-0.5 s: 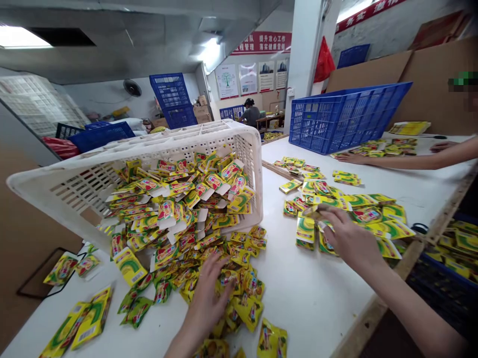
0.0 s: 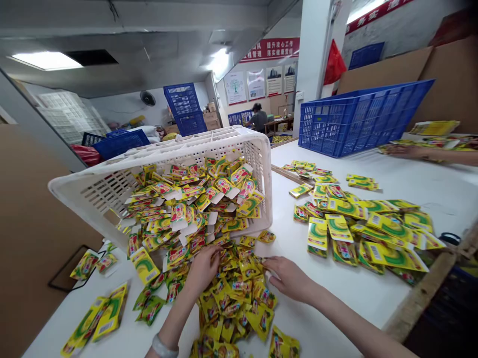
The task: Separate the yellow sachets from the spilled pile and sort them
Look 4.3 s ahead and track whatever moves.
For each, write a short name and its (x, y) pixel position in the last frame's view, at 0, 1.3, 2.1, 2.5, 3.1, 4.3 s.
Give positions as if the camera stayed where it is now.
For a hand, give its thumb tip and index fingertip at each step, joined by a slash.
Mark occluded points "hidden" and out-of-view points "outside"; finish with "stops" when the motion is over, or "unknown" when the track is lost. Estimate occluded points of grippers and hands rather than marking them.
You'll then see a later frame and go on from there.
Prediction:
yellow sachet: hidden (254, 279) (313, 293) (317, 274) (273, 297) hidden
left hand: (219, 254)/(225, 250) (247, 271)/(250, 260) (270, 229)/(271, 223) (265, 246)/(265, 238) (289, 320)/(274, 265) (170, 303)/(173, 283)
right hand: (274, 275)/(263, 268) (263, 279)/(268, 281) (333, 302)/(316, 300) (323, 280)/(314, 268) (301, 306)/(280, 306) unknown

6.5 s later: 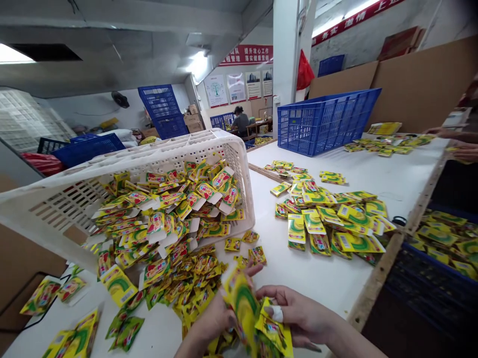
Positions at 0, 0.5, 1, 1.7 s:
yellow sachet: (272, 324) (288, 286) (251, 286) (259, 309)
small yellow-green carton: (241, 301) (220, 288) (253, 324) (258, 334)
left hand: (230, 311)/(252, 277) (227, 292)/(235, 280) (278, 343)/(267, 333) outside/(274, 324)
right hand: (267, 310)/(254, 305) (293, 282)/(291, 281) (257, 286)/(255, 278) (285, 306)/(269, 314)

